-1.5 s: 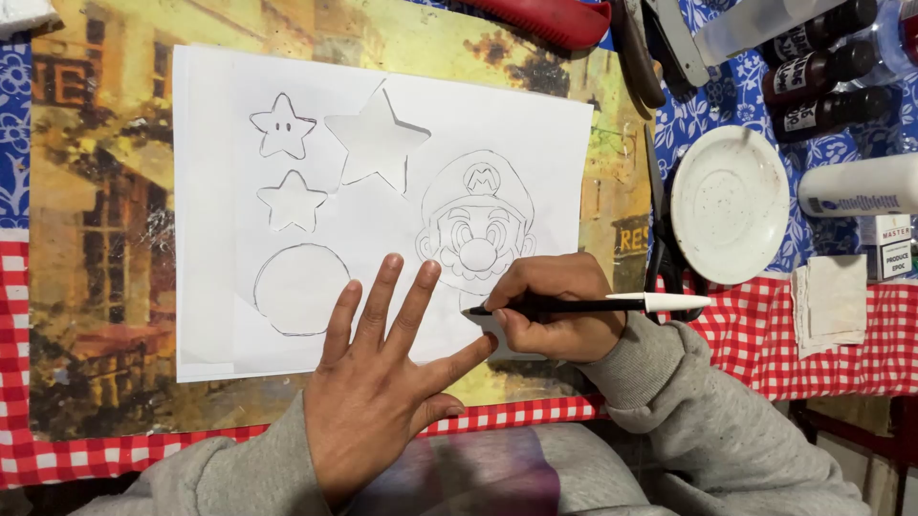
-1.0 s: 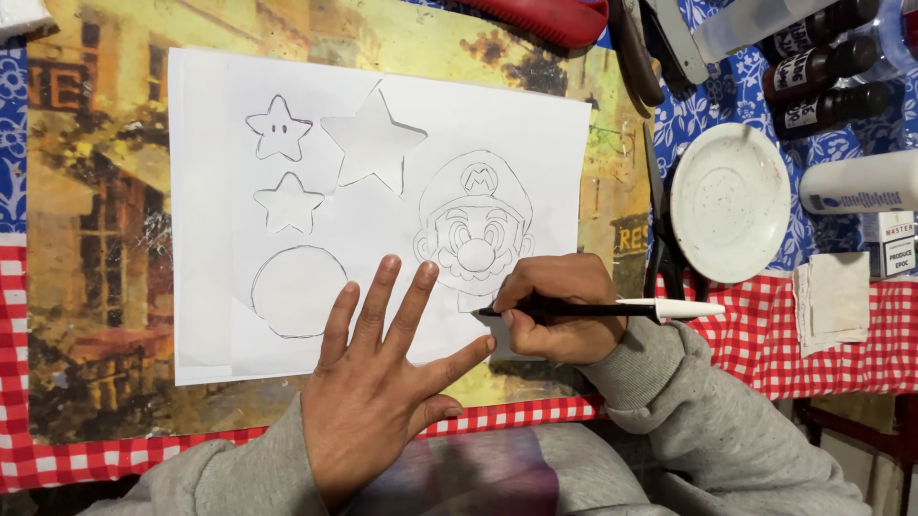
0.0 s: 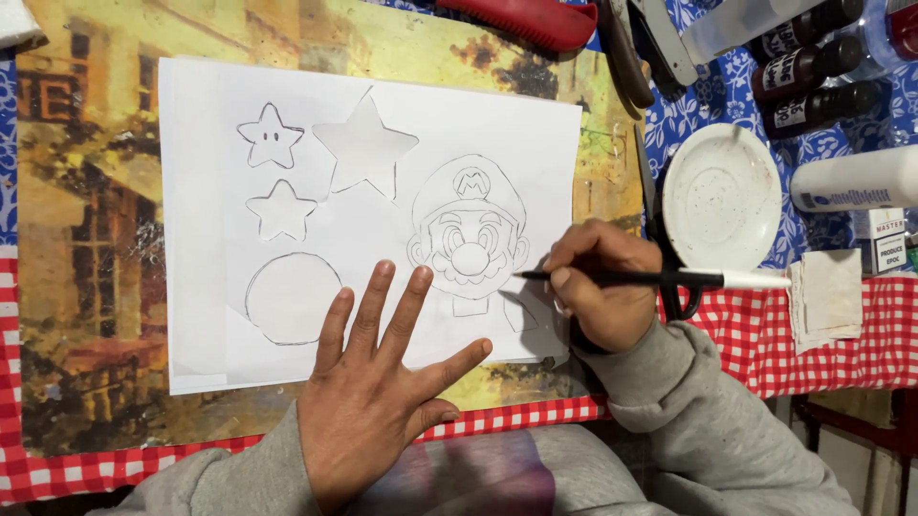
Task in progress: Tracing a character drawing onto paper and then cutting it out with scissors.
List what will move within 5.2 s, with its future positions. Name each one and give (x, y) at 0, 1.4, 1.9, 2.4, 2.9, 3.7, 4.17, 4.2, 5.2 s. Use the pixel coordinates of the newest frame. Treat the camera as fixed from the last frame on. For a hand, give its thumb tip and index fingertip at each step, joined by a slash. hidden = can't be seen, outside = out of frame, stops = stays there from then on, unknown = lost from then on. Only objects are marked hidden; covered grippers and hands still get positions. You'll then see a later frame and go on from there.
black pen with white cap: (651, 278) (574, 320) (563, 323) (564, 325) (596, 285) (570, 335) (567, 344) (566, 344) (558, 354)
left hand: (459, 421)/(487, 341) (458, 418)/(489, 340) (457, 420)/(485, 339) (460, 418)/(480, 342) (459, 414)/(480, 346) (419, 432)/(447, 355) (424, 424)/(449, 347) stops
right hand: (559, 272)/(558, 270) (483, 315)/(490, 307) (476, 315)/(482, 309) (474, 322)/(486, 318) (502, 282)/(512, 279) (483, 325)/(489, 317) (479, 332)/(486, 324) (478, 334)/(487, 327) (471, 349)/(479, 339)

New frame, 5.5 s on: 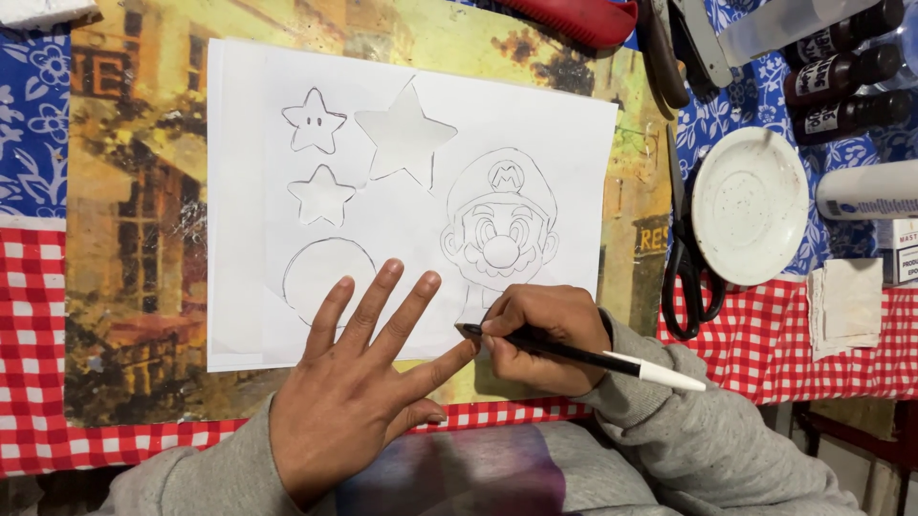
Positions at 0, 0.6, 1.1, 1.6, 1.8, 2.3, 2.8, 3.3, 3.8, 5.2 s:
black pen with white cap: (579, 355) (590, 342) (579, 348) (589, 348) (591, 349) (590, 345) (567, 356) (553, 367) (550, 368) (516, 271)
right hand: (495, 346)/(502, 336) (507, 319)/(514, 314) (499, 321)/(504, 312) (505, 312)/(514, 307) (505, 312)/(515, 307) (504, 311)/(513, 309) (488, 330)/(490, 315) (476, 346)/(472, 331) (474, 361)/(470, 341) (469, 325)/(451, 320)

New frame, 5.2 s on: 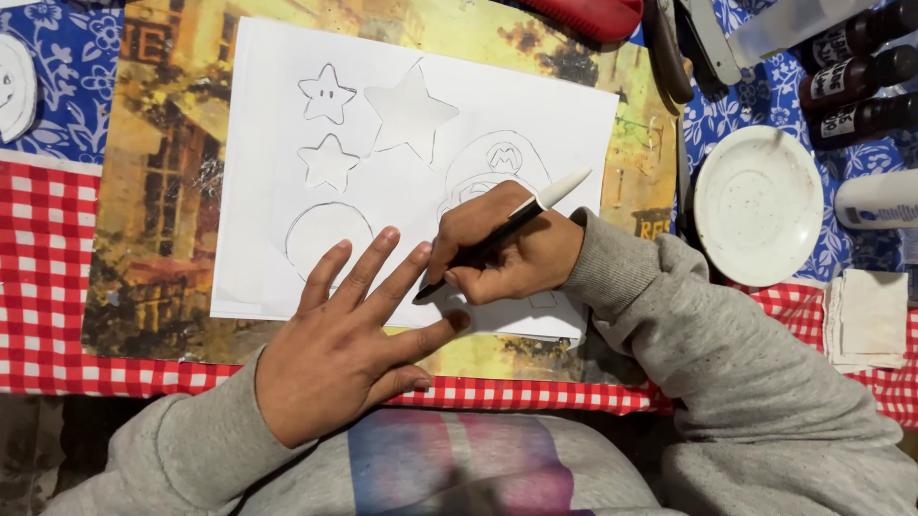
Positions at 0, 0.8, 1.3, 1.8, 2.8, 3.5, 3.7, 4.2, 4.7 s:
black pen with white cap: (502, 235) (529, 226) (551, 226) (575, 229) (626, 233) (607, 329) (603, 325) (612, 308) (636, 315)
left hand: (425, 384)/(452, 325) (432, 384)/(458, 318) (432, 380)/(466, 314) (432, 378)/(472, 315) (430, 372)/(471, 310) (427, 381)/(471, 312) (442, 391)/(476, 315) (476, 386)/(524, 322) (483, 387)/(521, 323)
right hand: (456, 282)/(440, 277) (484, 274)/(479, 273) (508, 277)/(498, 278) (534, 278)/(528, 280) (584, 280)/(574, 279) (553, 301)/(552, 269) (533, 319)/(550, 265) (544, 305)/(554, 256) (557, 308)/(553, 294)

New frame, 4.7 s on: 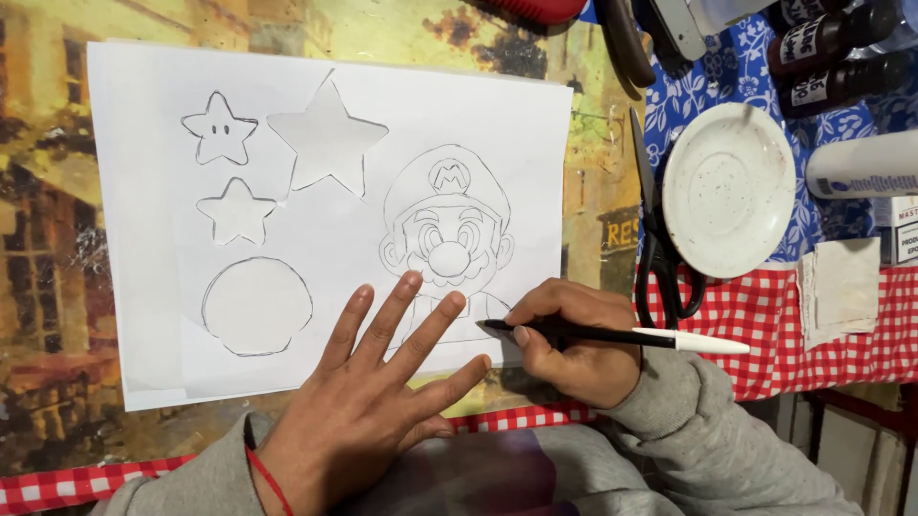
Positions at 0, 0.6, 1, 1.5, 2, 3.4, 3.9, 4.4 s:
black pen with white cap: (612, 335) (618, 333) (613, 335) (638, 325) (617, 331) (619, 331) (681, 325) (560, 329)
right hand: (525, 334)/(519, 319) (530, 331)/(525, 319) (525, 332)/(517, 318) (541, 333)/(536, 328) (529, 328)/(525, 315) (530, 336)/(524, 326) (576, 311)/(565, 298) (504, 327)/(506, 289)

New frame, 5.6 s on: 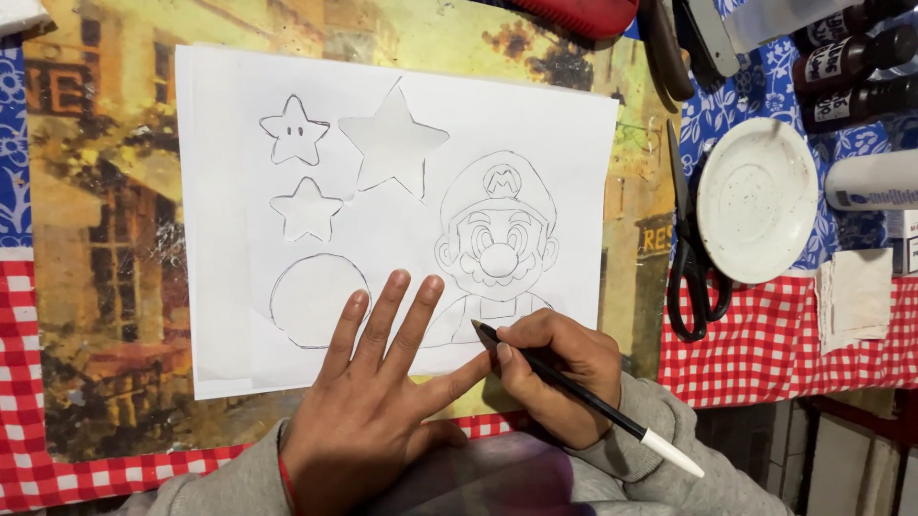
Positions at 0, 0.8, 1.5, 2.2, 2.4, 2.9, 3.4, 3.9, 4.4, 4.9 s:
black pen with white cap: (588, 398) (589, 406) (591, 394) (597, 406) (604, 402) (718, 378) (584, 370) (581, 374) (600, 371) (588, 375)
right hand: (510, 354)/(509, 343) (501, 367)/(502, 353) (508, 352)/(510, 344) (512, 362)/(520, 356) (520, 365)/(520, 359) (641, 312)/(654, 298) (498, 345)/(492, 331) (495, 350)/(492, 339) (510, 342)/(505, 335) (498, 347)/(496, 339)

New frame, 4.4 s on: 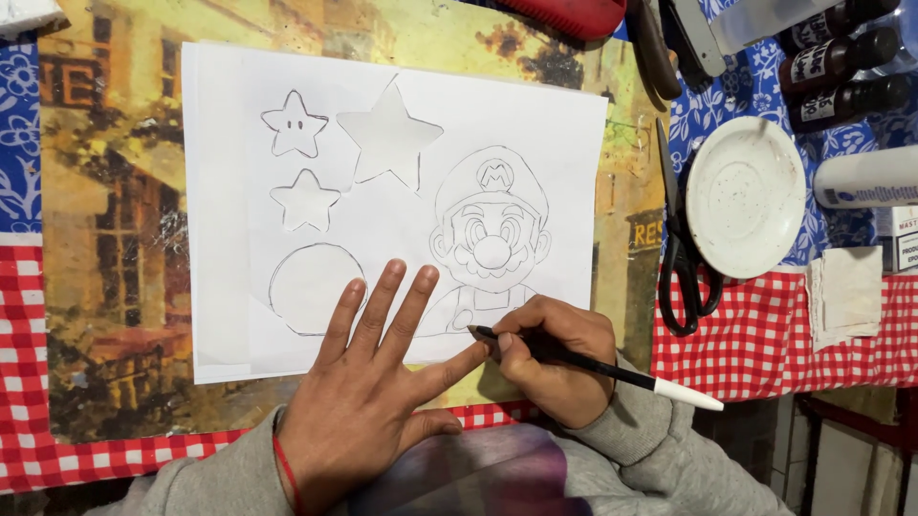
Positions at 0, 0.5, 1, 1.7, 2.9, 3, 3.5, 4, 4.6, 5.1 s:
black pen with white cap: (595, 367) (583, 371) (579, 366) (592, 370) (579, 370) (587, 365) (697, 352) (581, 328) stops
right hand: (507, 340)/(502, 334) (496, 345)/(493, 338) (492, 343)/(487, 328) (503, 344)/(502, 336) (494, 345)/(491, 331) (500, 344)/(497, 331) (640, 291)/(617, 275) (494, 315)/(487, 300) (493, 306)/(484, 293) (492, 304)/(486, 290)

